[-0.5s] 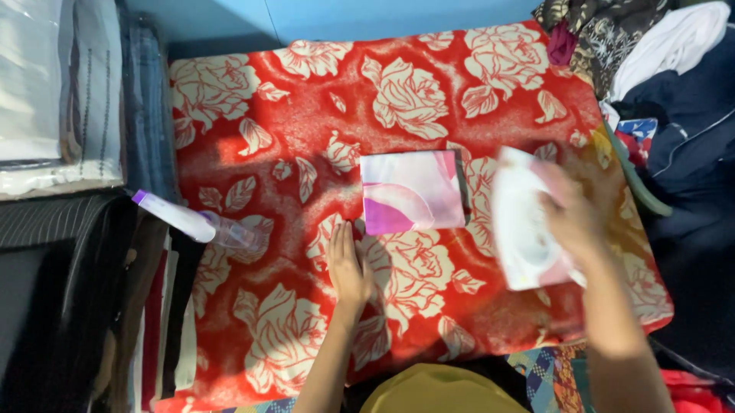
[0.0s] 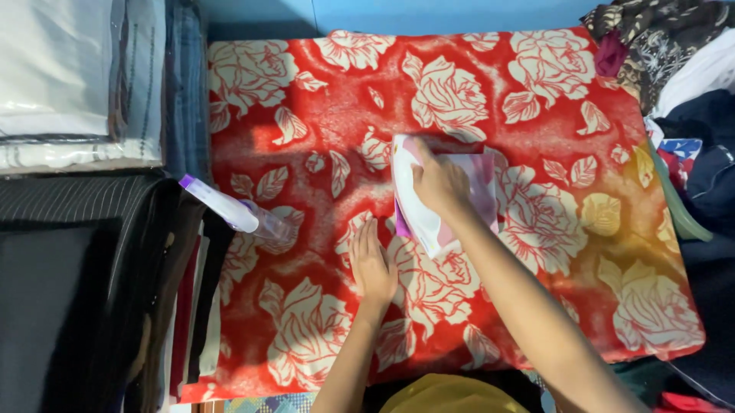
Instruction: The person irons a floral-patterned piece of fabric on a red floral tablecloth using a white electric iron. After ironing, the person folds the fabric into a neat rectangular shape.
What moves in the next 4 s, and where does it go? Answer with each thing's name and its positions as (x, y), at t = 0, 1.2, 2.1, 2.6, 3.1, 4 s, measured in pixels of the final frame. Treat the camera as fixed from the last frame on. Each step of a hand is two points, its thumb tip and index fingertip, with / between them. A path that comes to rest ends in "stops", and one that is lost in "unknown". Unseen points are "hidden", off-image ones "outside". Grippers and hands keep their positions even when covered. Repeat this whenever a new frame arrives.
white and pink electric iron: (431, 197) (458, 201) (507, 203) (551, 246) (555, 250) (447, 175)
folded pink patterned fabric: (459, 193) (459, 193) (459, 193) (461, 194) (508, 133) (437, 212)
left hand: (384, 251)/(377, 219) (410, 203)/(408, 166) (415, 195)/(398, 167) (414, 178)/(400, 186) (465, 166)/(476, 145) (447, 232)/(404, 199)
right hand: (417, 169)/(416, 143) (446, 172)/(450, 145) (512, 173)/(518, 150) (562, 217)/(569, 198) (564, 220)/(571, 200) (446, 156)/(428, 140)

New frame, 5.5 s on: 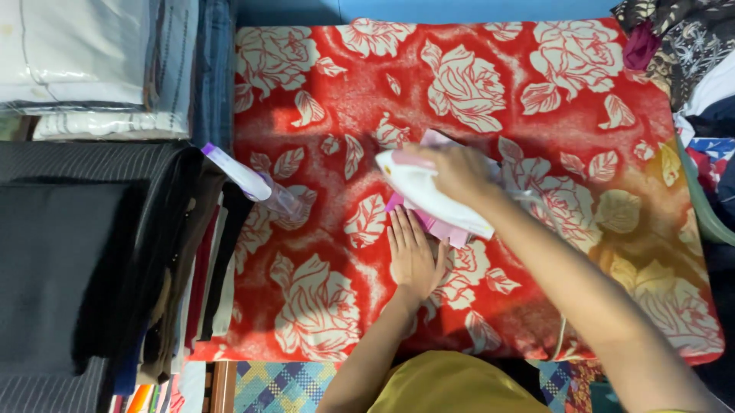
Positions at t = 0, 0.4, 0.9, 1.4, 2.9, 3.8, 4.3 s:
white and pink electric iron: (439, 192) (448, 183) (516, 181) (420, 210) (490, 195) (565, 232) hidden
folded pink patterned fabric: (442, 193) (442, 193) (442, 193) (442, 193) (442, 193) (451, 189) (114, 119)
left hand: (450, 241)/(410, 211) (447, 239)/(406, 212) (444, 237)/(404, 209) (377, 236)/(358, 216) (424, 210)/(415, 182) (379, 241)/(365, 223) (360, 280)/(340, 263)
right hand: (436, 175)/(419, 156) (454, 157)/(428, 134) (525, 156)/(518, 125) (421, 192)/(391, 172) (488, 163)/(496, 140) (478, 182)/(494, 180) (260, 52)/(238, 24)

